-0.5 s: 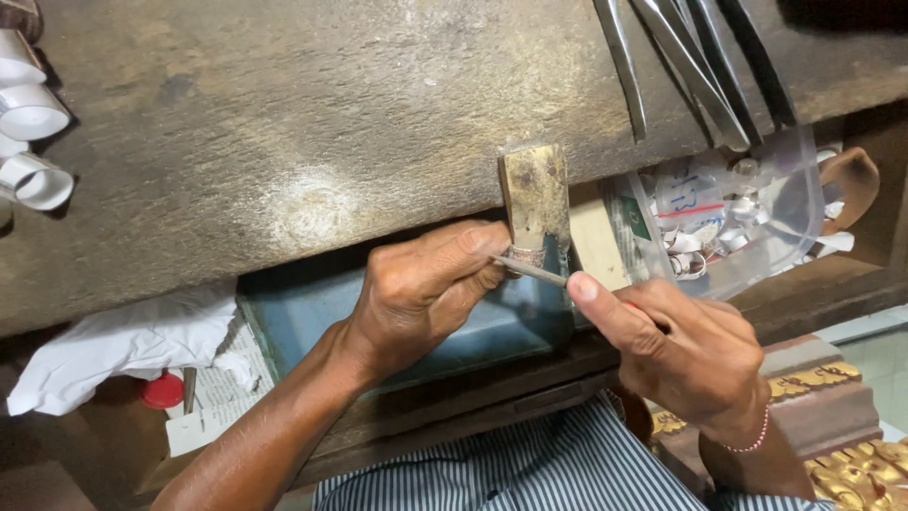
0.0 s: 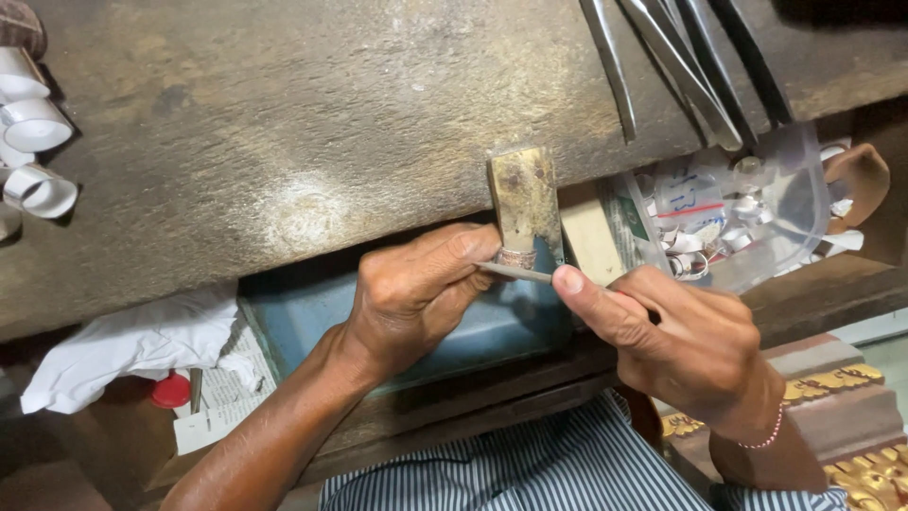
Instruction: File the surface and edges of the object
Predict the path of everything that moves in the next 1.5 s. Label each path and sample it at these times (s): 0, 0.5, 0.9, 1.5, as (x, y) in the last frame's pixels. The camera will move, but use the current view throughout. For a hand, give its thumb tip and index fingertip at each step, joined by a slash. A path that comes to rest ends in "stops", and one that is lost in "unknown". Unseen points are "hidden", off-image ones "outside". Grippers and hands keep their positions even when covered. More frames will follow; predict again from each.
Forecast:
slim metal hand file: (536, 275) (543, 258) (534, 273) (504, 253)
left hand: (499, 268)/(501, 254) (505, 273)/(523, 257) (502, 270)/(506, 257) (498, 269)/(509, 247)
right hand: (612, 297)/(566, 277) (621, 277)/(577, 268) (601, 283)/(562, 278) (596, 277)/(537, 253)

